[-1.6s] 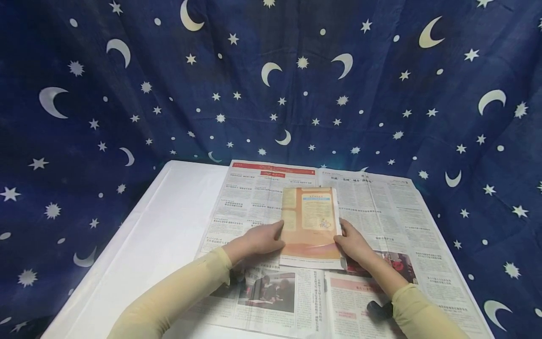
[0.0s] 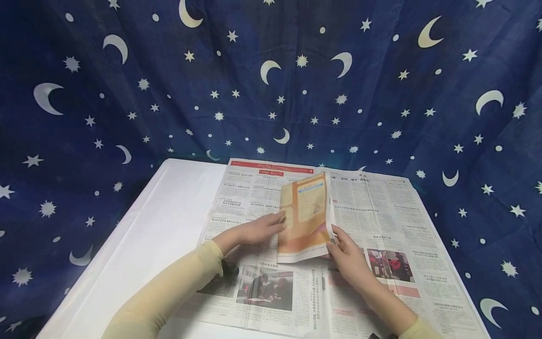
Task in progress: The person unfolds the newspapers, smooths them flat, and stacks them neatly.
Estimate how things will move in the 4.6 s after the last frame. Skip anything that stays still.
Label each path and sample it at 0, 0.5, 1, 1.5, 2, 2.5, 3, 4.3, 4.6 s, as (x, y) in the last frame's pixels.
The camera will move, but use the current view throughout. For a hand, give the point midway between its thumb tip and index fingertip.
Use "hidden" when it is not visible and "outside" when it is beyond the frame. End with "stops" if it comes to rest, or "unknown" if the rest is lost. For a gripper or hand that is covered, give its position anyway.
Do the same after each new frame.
newspaper with orange back page: (305, 220) (291, 218) (284, 218) (280, 220) (277, 222) (279, 222) (282, 224) (296, 237) (295, 237)
left hand: (288, 218) (265, 180) (240, 178) (229, 196) (228, 198) (228, 200) (232, 202) (243, 214) (242, 213)
right hand: (328, 234) (284, 222) (252, 225) (238, 235) (290, 221) (348, 214) (340, 217) (355, 233) (355, 233)

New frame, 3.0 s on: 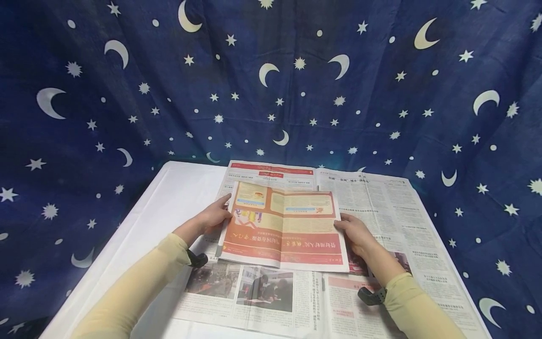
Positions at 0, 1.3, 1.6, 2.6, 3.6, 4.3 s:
newspaper with orange back page: (282, 225) (295, 238) stops
left hand: (232, 204) (242, 216) (242, 214) (251, 238) (254, 233) (250, 238)
right hand: (340, 218) (354, 233) (355, 234) (345, 240) (343, 275) (341, 238)

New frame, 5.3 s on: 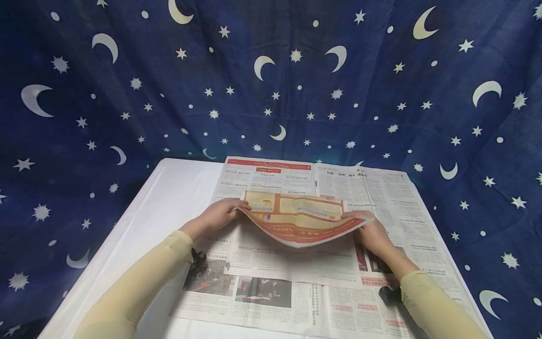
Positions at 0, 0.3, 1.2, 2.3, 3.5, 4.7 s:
left hand: (247, 210) (249, 197) (250, 198) (248, 200) (252, 197) unknown
right hand: (346, 220) (353, 204) (355, 194) (348, 215) (352, 212) (353, 210)

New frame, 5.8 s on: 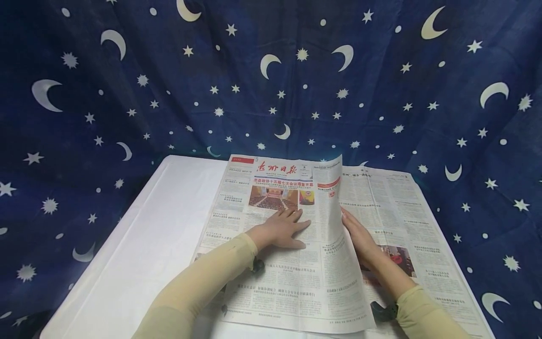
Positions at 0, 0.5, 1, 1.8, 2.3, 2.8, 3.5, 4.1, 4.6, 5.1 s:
newspaper with orange back page: (298, 235) (299, 238) (307, 237) (313, 236) (303, 235) (305, 234) (307, 236) (315, 235) (320, 235) (321, 235)
right hand: (343, 210) (343, 215) (338, 210) (358, 209) (382, 207) (411, 211) (422, 222) (446, 230) (454, 233) (456, 235)

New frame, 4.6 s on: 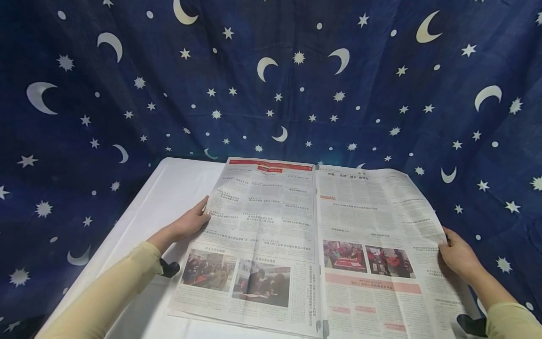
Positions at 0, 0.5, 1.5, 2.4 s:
right hand: (450, 234) (452, 236) (451, 237) (446, 252)

